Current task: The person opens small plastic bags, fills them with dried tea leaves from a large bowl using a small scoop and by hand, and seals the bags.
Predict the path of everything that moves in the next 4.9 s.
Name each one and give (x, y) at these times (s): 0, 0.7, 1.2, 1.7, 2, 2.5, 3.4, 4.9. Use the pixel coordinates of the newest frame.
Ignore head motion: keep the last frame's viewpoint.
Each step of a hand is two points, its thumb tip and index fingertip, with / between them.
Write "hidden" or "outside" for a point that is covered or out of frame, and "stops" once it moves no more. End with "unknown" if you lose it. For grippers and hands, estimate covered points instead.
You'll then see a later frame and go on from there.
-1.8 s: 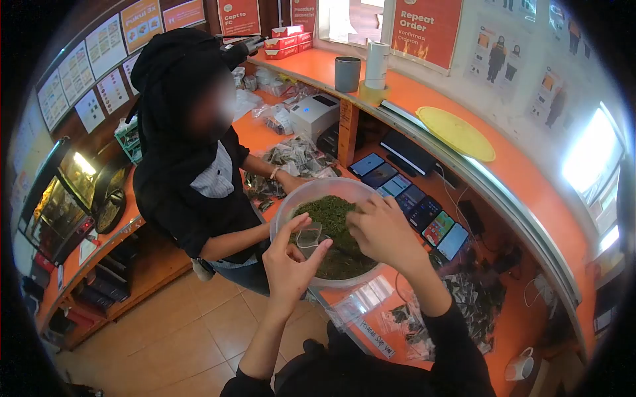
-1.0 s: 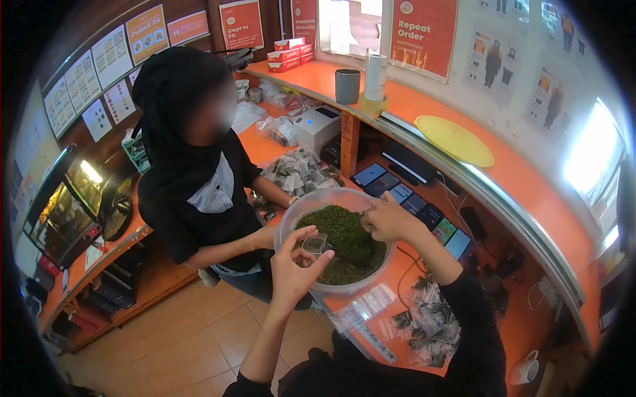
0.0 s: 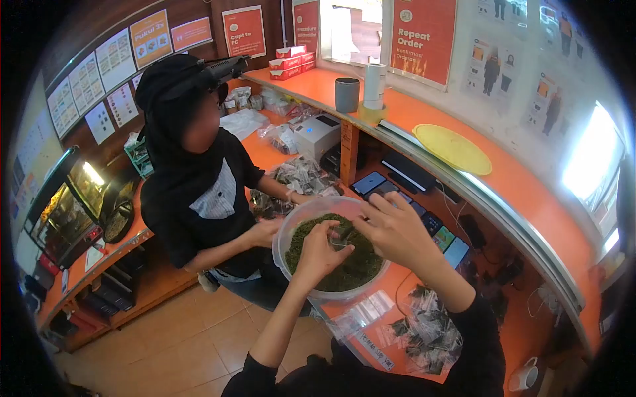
small black plastic scoop: (350, 229) (365, 238) (374, 242) stops
small clear zip bag: (339, 240) (329, 240) (342, 241) (343, 250) (347, 254) (410, 300) hidden hidden
small clear zip bag: hidden hidden hidden hidden hidden hidden (383, 302) (403, 308)
left hand: (352, 249)/(336, 224) (344, 242)/(330, 225) (345, 241)/(333, 226) (335, 247)/(333, 245) (344, 251)/(341, 250) (401, 281)/(403, 278) (365, 329)/(364, 316) (405, 306)/(399, 304)
right hand: (370, 230)/(361, 220) (364, 253)/(366, 246) (349, 248)/(351, 234) (352, 244)/(354, 243) (349, 249)/(352, 247) (437, 293)/(445, 293) (387, 299)/(390, 294) (403, 306)/(406, 306)

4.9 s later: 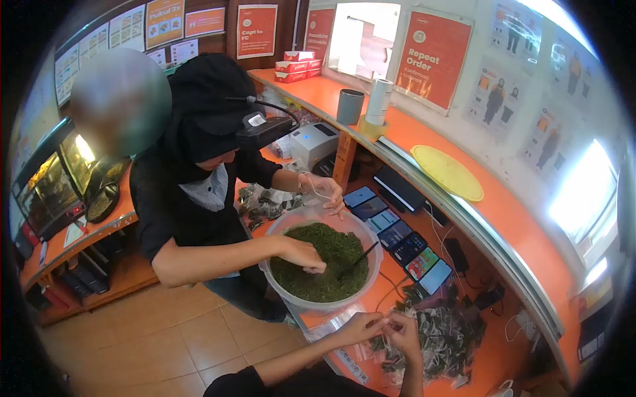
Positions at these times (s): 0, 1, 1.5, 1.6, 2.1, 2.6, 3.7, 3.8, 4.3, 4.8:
small black plastic scoop: (357, 261) (357, 261) (357, 261) (357, 261) (351, 269) (358, 262) (344, 238) (351, 236) hidden hidden
small clear zip bag: (384, 324) (386, 325) (395, 326) (393, 326) (344, 334) (328, 329) (325, 260) (324, 253) (321, 252) (328, 262)
left hand: (386, 322)/(380, 320) (380, 328)/(373, 316) (392, 337)/(394, 303) (392, 338)/(395, 308) (357, 343)/(357, 317) (340, 341)/(338, 306) (333, 264)/(324, 236) (329, 259)/(319, 231) (335, 261)/(320, 242) (316, 258)/(313, 254)
right hand: (383, 322)/(386, 322) (398, 319)/(403, 316) (404, 323)/(407, 321) (399, 324)/(402, 322) (363, 259)/(359, 253) (369, 258)/(363, 257) (376, 235)/(367, 223) (381, 236)/(372, 223) (329, 267)/(331, 239) (339, 261)/(341, 259)

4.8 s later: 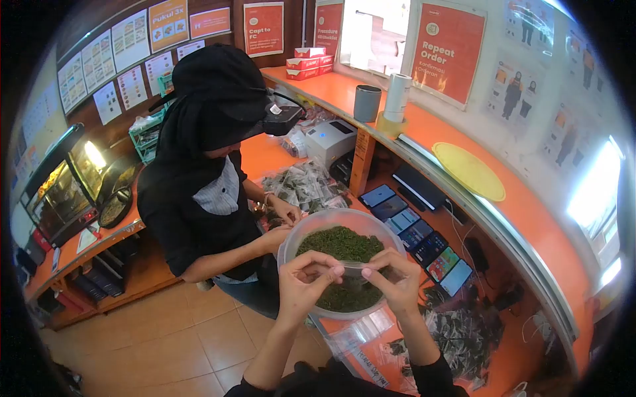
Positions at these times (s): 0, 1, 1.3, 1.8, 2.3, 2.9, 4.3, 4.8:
small clear zip bag: (353, 272) (396, 304) (465, 300) hidden hidden hidden hidden hidden
small clear zip bag: hidden hidden hidden (381, 322) (385, 320) (389, 341) (374, 346) (343, 345)
left hand: (340, 268)/(336, 264) (383, 294)/(384, 290) (385, 320)/(387, 305) (345, 351)/(347, 350) (358, 351)/(361, 338) (385, 334)/(386, 331) (373, 352)/(368, 322) (354, 351)/(349, 332)
right hand: (363, 271)/(366, 268) (417, 303)/(424, 304) (472, 309)/(480, 313) (387, 324)/(392, 317) (393, 318)/(399, 317) (390, 345)/(392, 342) (387, 340)/(388, 338) (389, 273)/(390, 265)

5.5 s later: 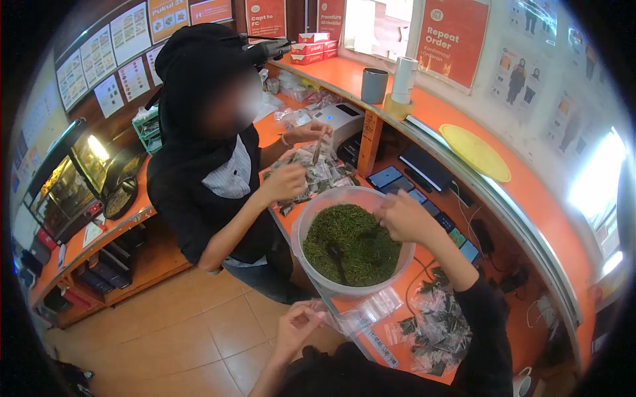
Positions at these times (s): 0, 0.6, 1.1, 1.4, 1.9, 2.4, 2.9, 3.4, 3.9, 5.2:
small black plastic scoop: (371, 232) (385, 235) (377, 219) hidden hidden hidden hidden (389, 253) stops
small clear zip bag: (318, 314) (307, 239) (369, 234) (347, 224) (359, 240) (362, 278) (366, 303) (367, 302) (459, 283) hidden
left hand: (322, 317)/(320, 316) (321, 255)/(298, 218) (371, 244)/(366, 214) (356, 236)/(342, 208) (359, 246)/(348, 229) (351, 273)/(345, 270) (357, 293)/(358, 292) (353, 293)/(352, 292) (372, 316)/(367, 330) (404, 317)/(402, 314)
right hand: (384, 228)/(383, 223) (395, 227)/(396, 227) (399, 228)/(399, 224) (387, 253)/(385, 246) (366, 246)/(366, 232) (376, 273)/(379, 272) (371, 293)/(377, 292) (410, 293)/(415, 291) (463, 293)/(470, 286) (405, 328)/(404, 327)

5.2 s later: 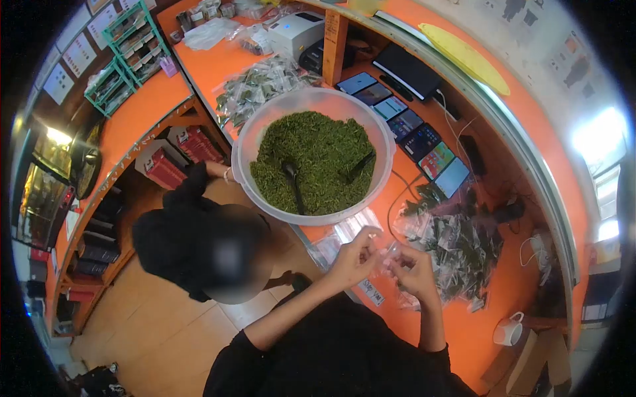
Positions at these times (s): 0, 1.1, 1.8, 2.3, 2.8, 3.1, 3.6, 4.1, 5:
small black plastic scoop: (359, 167) (359, 167) (359, 167) (359, 167) (359, 167) (353, 158) (343, 144) (342, 151) (348, 123)
small clear zip bag: (386, 254) (404, 285) (376, 324) (361, 318) (337, 301) (274, 281) (240, 250) (190, 196) (307, 152)
left hand: (384, 250)/(382, 246) (352, 287)/(345, 289) (370, 325)/(363, 325) (362, 327)/(342, 301) (345, 307)/(330, 285) (290, 286)/(268, 263) (236, 256)/(230, 254) (213, 217)/(195, 203) (319, 157)/(301, 117)
right hand: (387, 263)/(386, 262) (402, 278)/(412, 279) (377, 318)/(383, 319) (368, 306)/(368, 304) (342, 291)/(348, 291) (324, 201)/(325, 188) (359, 134)/(356, 132) (348, 150)/(347, 147) (384, 135)/(378, 120)

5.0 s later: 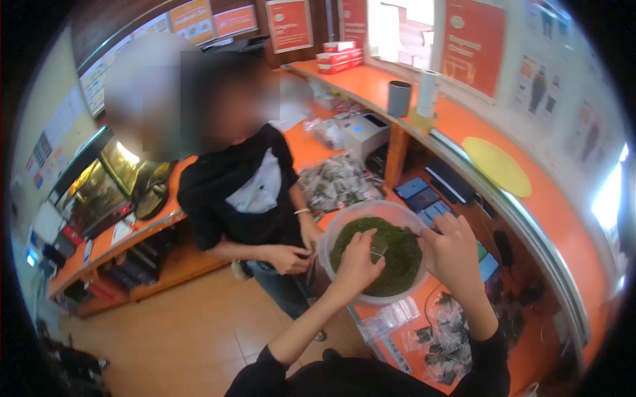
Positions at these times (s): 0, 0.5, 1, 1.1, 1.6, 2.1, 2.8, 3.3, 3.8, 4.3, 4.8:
small black plastic scoop: (407, 236) hidden hidden hidden hidden hidden hidden (402, 265) stops
small clear zip bag: (377, 252) (373, 250) (380, 260) (379, 263) (384, 260) (382, 266) (421, 270) hidden hidden hidden hidden
small clear zip bag: hidden hidden hidden hidden hidden hidden hidden hidden (417, 306) (422, 306) (429, 314)
left hand: (384, 256)/(376, 227) (382, 257)/(366, 235) (374, 252)/(373, 250) (374, 252)/(373, 251) (380, 253)/(379, 252) (380, 259)/(381, 258) (380, 263)/(385, 258) (308, 308)/(319, 314) (350, 327)/(355, 333) (412, 319)/(412, 297) (429, 314)/(426, 311)
right hand: (428, 247)/(426, 237) (379, 267)/(382, 250) (390, 255)/(394, 254) (388, 257)/(392, 255) (386, 256)/(391, 253) (384, 264)/(390, 261) (437, 272)/(437, 268) (415, 311)/(419, 307) (425, 305)/(423, 301) (431, 309)/(432, 305) (428, 318)/(429, 318)

